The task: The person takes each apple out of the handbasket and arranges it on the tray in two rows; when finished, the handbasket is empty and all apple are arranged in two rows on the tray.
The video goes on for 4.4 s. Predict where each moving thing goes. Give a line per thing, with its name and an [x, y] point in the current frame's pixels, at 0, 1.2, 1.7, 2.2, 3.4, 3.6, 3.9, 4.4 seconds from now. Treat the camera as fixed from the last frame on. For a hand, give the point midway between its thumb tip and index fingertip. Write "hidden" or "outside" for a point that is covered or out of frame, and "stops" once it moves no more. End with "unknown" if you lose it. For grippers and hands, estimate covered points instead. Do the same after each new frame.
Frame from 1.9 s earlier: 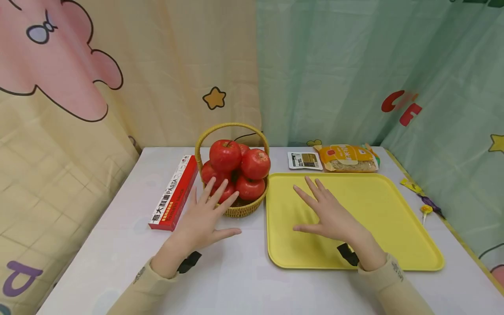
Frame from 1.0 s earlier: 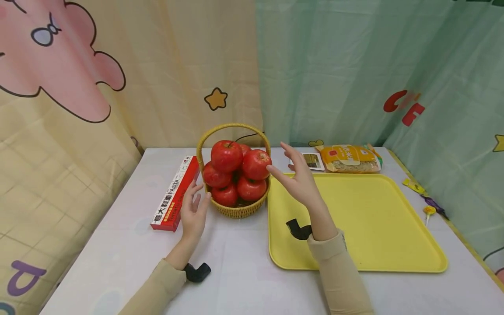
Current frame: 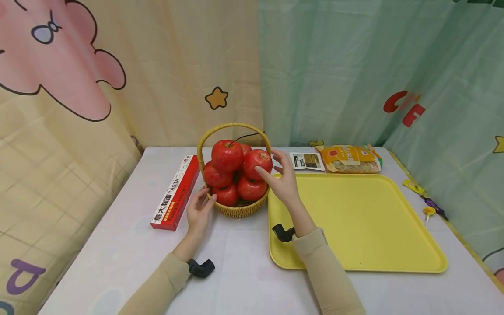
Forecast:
red apple: [257, 164] [257, 163] [257, 163] [258, 164] [266, 168] [269, 169] [269, 170] [274, 168]
right hand: [262, 159] [257, 162] [257, 162] [258, 162] [264, 164] [266, 164] [267, 166] [272, 163]

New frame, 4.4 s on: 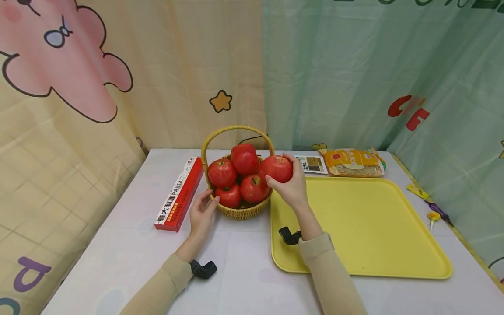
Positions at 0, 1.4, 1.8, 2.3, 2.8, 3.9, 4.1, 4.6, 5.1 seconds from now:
red apple: [276, 170] [300, 166] [296, 175] [288, 183] stops
right hand: [274, 165] [303, 158] [297, 169] [285, 184] [285, 177] [254, 159] [251, 158] [246, 156] [244, 156]

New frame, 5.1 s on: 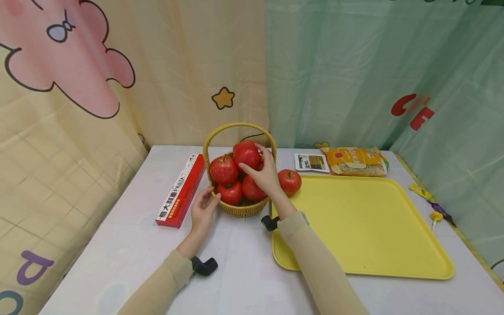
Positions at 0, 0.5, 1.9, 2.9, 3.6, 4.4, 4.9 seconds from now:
red apple: [247, 156] [246, 156] [246, 155] [298, 148] [326, 174] [316, 181] [317, 182]
right hand: [246, 153] [246, 153] [245, 153] [300, 149] [327, 171] [316, 178] [320, 168]

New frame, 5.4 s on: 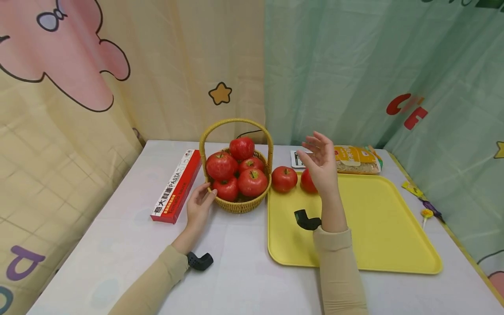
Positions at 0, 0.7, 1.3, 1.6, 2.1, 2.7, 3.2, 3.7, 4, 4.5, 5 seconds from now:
red apple: [253, 183] [253, 183] [253, 183] [253, 183] [253, 183] [253, 182] [252, 182] [252, 182] [252, 182] [252, 182] [279, 169]
right hand: [305, 142] [263, 167] [256, 172] [255, 173] [253, 175] [250, 177] [248, 178] [248, 179] [248, 179] [248, 178] [274, 165]

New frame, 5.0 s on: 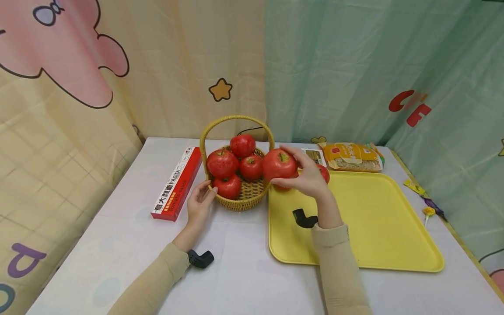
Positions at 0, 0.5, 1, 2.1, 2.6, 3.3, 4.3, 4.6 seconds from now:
red apple: [280, 167] [359, 162] [351, 175] stops
right hand: [276, 163] [359, 154] [350, 171] [355, 140] [278, 142] [239, 155] [225, 157] [223, 157]

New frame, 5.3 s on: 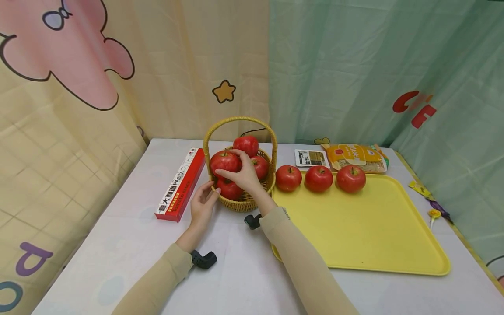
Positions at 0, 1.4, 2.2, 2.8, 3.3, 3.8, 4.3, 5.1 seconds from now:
red apple: [225, 164] [224, 167] [321, 172] [388, 179] stops
right hand: [222, 159] [220, 164] [318, 168] [389, 173] [387, 174] [384, 138] [286, 138] [238, 167]

